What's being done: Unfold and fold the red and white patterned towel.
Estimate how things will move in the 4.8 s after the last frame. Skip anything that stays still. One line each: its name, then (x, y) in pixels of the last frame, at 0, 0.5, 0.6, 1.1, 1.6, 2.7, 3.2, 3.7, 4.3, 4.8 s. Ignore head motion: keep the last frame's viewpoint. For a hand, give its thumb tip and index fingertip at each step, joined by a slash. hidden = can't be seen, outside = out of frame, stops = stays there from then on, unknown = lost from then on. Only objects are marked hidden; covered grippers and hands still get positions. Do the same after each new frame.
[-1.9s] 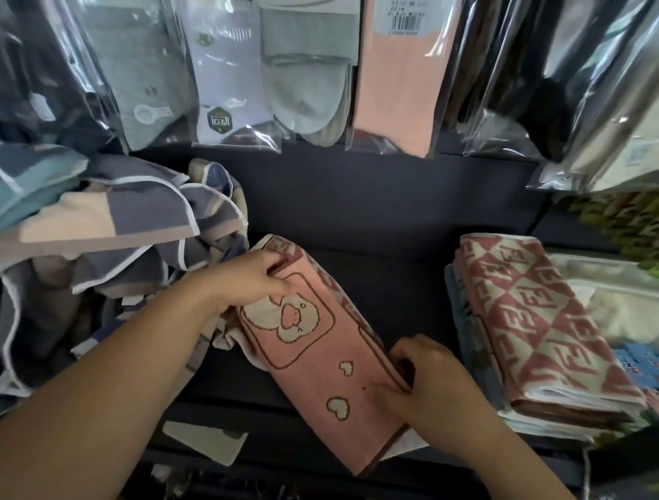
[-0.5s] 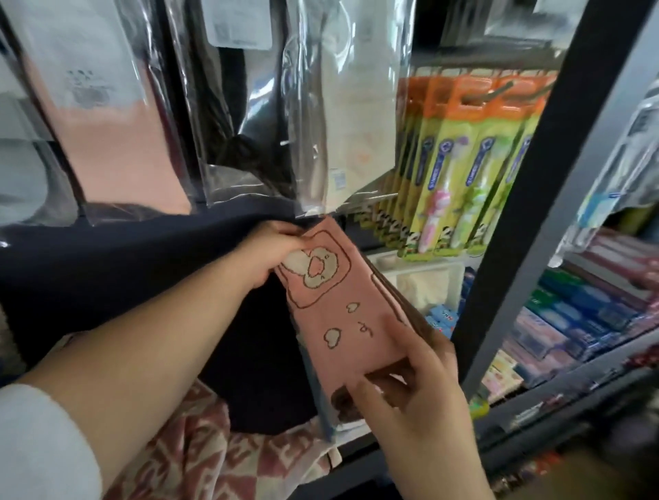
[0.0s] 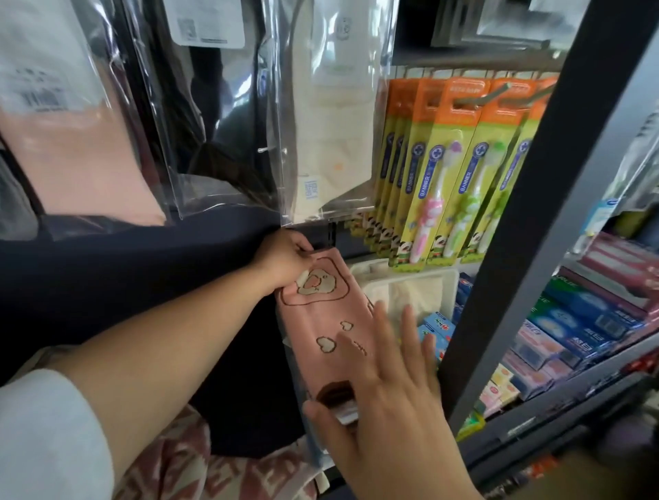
pink towel with duck and hearts: (329, 328) (333, 324) (331, 320) (332, 325) (303, 328) stops
red and white patterned towel: (196, 474) (196, 474) (196, 474) (196, 474) (102, 466) outside outside outside outside outside
left hand: (315, 258)/(315, 254) (296, 304)/(282, 323) (295, 336)/(294, 352) (308, 373)/(321, 379) (172, 467)/(172, 430) outside outside/(10, 470) unknown
right hand: (306, 408)/(336, 343) (340, 386)/(337, 360) (345, 379)/(338, 352) (321, 405)/(332, 356) outside/(189, 454) outside (300, 464)/(293, 449) (151, 414)/(158, 424) (67, 448)/(93, 388) (27, 498)/(99, 401)

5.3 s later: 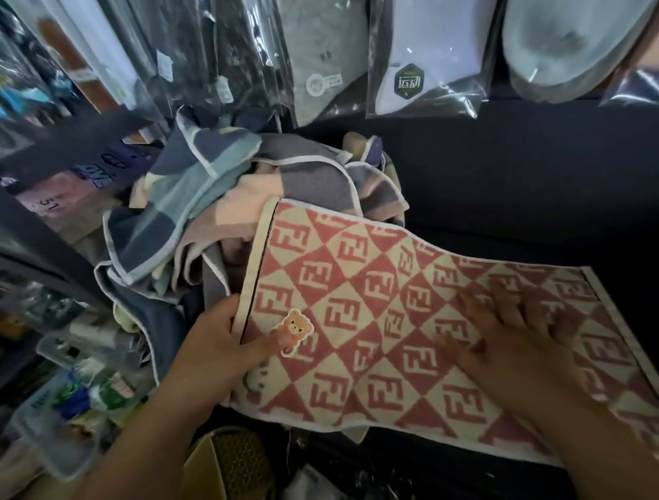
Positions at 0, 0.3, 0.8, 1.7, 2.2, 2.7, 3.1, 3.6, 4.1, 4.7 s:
red and white patterned towel: (412, 335) (408, 331) (473, 348) (483, 366) (481, 365) (513, 370) (514, 370) (495, 366) (501, 370) (498, 372)
left hand: (289, 331)/(284, 316) (286, 316)/(275, 320) (454, 283)/(458, 265) (553, 272)/(541, 253) (530, 255)/(517, 256) (598, 275)/(588, 275) (579, 274)/(589, 259) (530, 333)/(497, 274) (502, 328)/(476, 273) (458, 349)/(423, 328)
right hand: (451, 336)/(465, 285) (442, 333)/(465, 284) (516, 343)/(495, 304) (628, 427)/(624, 412) (632, 429)/(647, 448) outside outside (563, 404)/(558, 334) (537, 428)/(566, 355) (514, 381)/(543, 317)

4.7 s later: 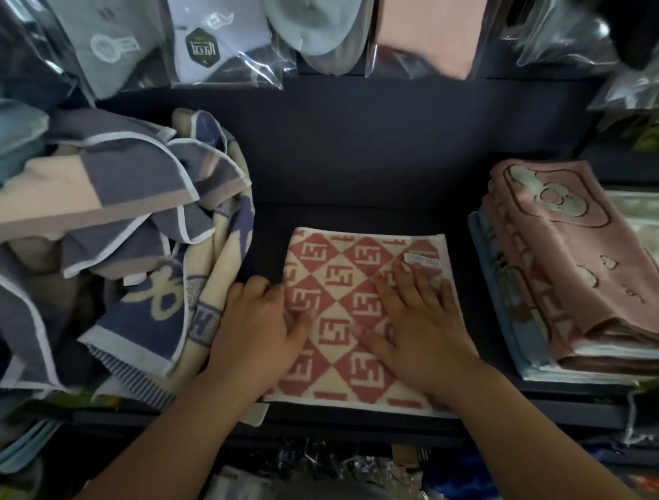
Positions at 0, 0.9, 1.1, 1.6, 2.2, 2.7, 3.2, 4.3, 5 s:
red and white patterned towel: (355, 322) (361, 316) (352, 308) (408, 312) (413, 319) (400, 318) (370, 328) outside (655, 235)
left hand: (312, 309)/(287, 298) (296, 306)/(301, 258) (295, 289)/(298, 231) (436, 296)/(432, 269) (410, 259)/(411, 228) (405, 253)/(393, 217) (366, 252)/(353, 245) (598, 148)/(575, 152) (584, 170)/(558, 161)
right hand: (356, 324)/(378, 266) (362, 320)/(389, 266) (346, 308)/(373, 260) (458, 294)/(429, 318) (436, 325)/(426, 324) (385, 385)/(413, 334) (398, 366)/(423, 302) outside (650, 293)/(626, 286)

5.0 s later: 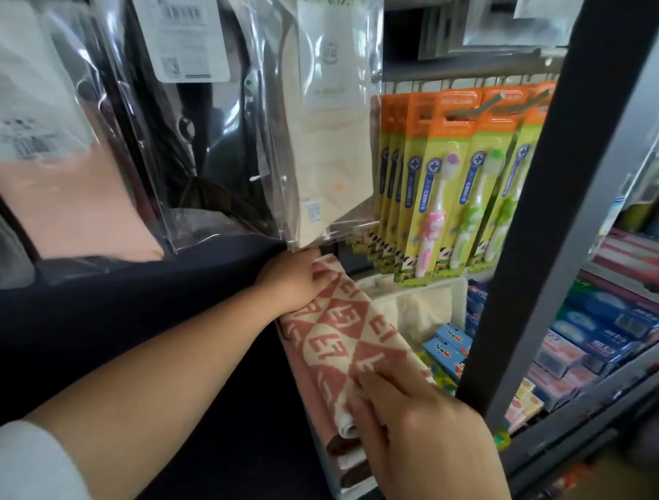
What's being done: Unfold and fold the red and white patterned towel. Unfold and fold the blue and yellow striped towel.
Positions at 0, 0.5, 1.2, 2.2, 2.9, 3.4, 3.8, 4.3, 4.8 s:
red and white patterned towel: (348, 338) (347, 340) (170, 421) stops
left hand: (336, 271)/(321, 267) (336, 304)/(331, 272) outside outside outside outside unknown
right hand: (358, 393)/(355, 383) (323, 422)/(338, 363) outside/(25, 462) outside outside outside outside outside outside

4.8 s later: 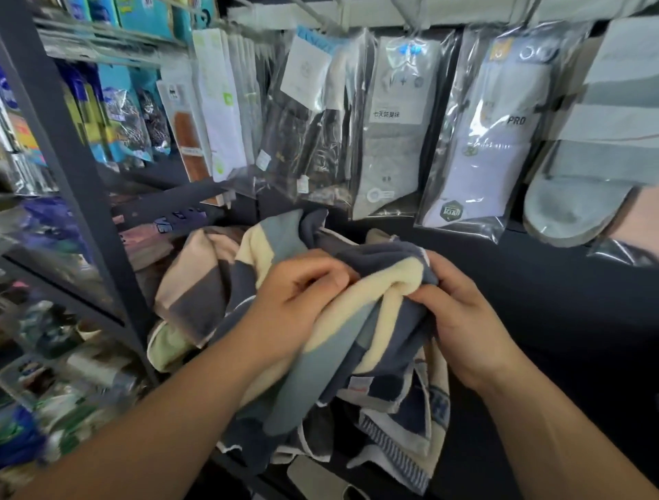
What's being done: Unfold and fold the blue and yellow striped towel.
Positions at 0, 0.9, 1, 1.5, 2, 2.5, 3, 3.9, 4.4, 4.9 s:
blue and yellow striped towel: (335, 335) (458, 407) (448, 401) (400, 404) (398, 384) (413, 390) (422, 412) (401, 400) (391, 389) (473, 423)
left hand: (346, 270)/(358, 271) (397, 263)/(366, 263) (403, 266)/(376, 264) (374, 298)/(369, 282) (380, 268)/(378, 248) (493, 403)/(477, 350) (457, 449)/(473, 373) (249, 350)/(219, 355) (235, 327)/(253, 296) (388, 409)/(415, 387)
right hand: (404, 288)/(386, 257) outside/(654, 358) (655, 396)/(641, 355) (566, 380)/(580, 341) outside/(523, 418) (633, 412)/(600, 431) (573, 438)/(588, 415) (357, 365)/(355, 308) (367, 328)/(368, 299) (387, 349)/(386, 362)

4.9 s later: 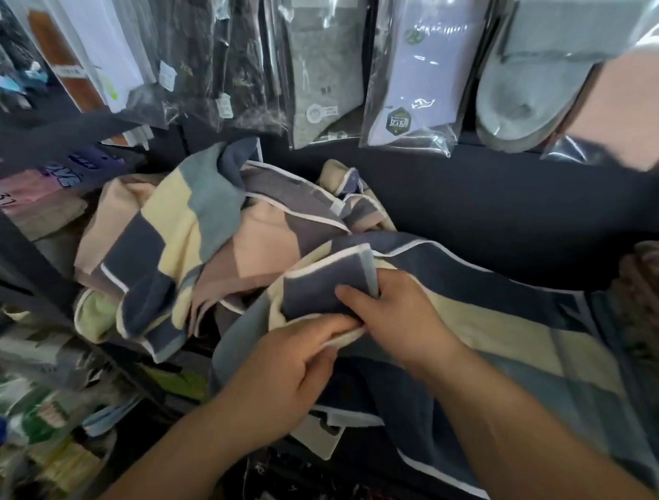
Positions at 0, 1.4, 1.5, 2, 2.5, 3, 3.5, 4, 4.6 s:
blue and yellow striped towel: (422, 345) (421, 335) (444, 336) (432, 355) (453, 372) (433, 371) (393, 357) (396, 353) (375, 342)
left hand: (340, 344)/(367, 319) (489, 316)/(496, 326) (547, 316)/(522, 352) (550, 393)/(552, 404) (369, 358)/(347, 344) (340, 347)/(354, 334) (338, 322)/(301, 307) (381, 211)/(366, 216) (423, 313)/(395, 312)
right hand: (338, 284)/(338, 298) (486, 192)/(472, 197) (536, 204)/(517, 214) (507, 321)/(506, 315) (532, 344)/(537, 346) (444, 326)/(446, 306) (441, 325)/(440, 299) (453, 336)/(467, 299) (462, 317)/(459, 313)

